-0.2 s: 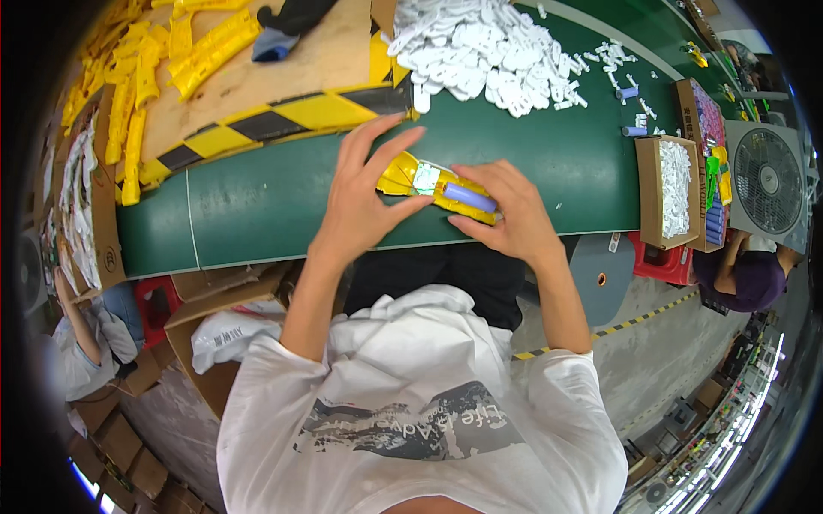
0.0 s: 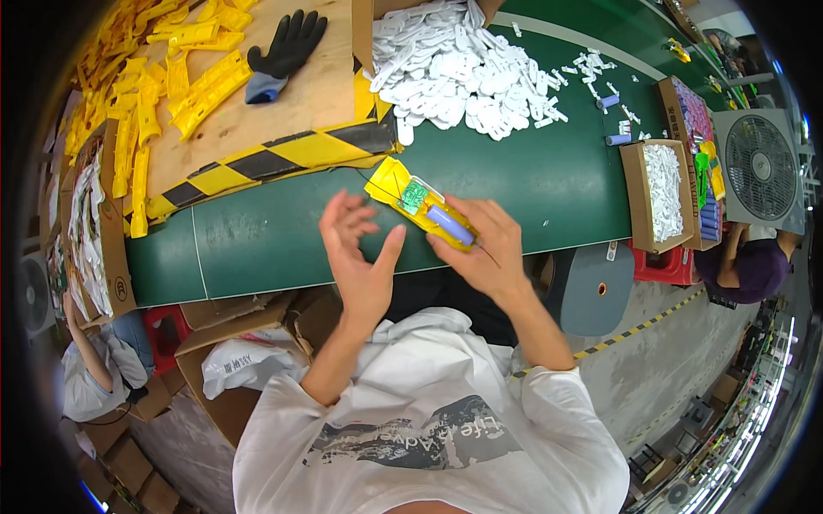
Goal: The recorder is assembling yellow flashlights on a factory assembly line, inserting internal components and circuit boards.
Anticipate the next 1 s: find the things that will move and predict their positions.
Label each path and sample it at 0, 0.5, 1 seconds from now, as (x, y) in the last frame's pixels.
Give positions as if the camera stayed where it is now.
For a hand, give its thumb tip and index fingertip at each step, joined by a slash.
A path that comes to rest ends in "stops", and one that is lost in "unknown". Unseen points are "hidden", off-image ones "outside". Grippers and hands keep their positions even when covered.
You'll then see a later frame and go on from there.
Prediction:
left hand: (400, 233)/(356, 191) (373, 188)/(409, 167) (386, 188)/(421, 172)
right hand: (434, 241)/(443, 201) (409, 245)/(436, 208) (413, 245)/(442, 210)

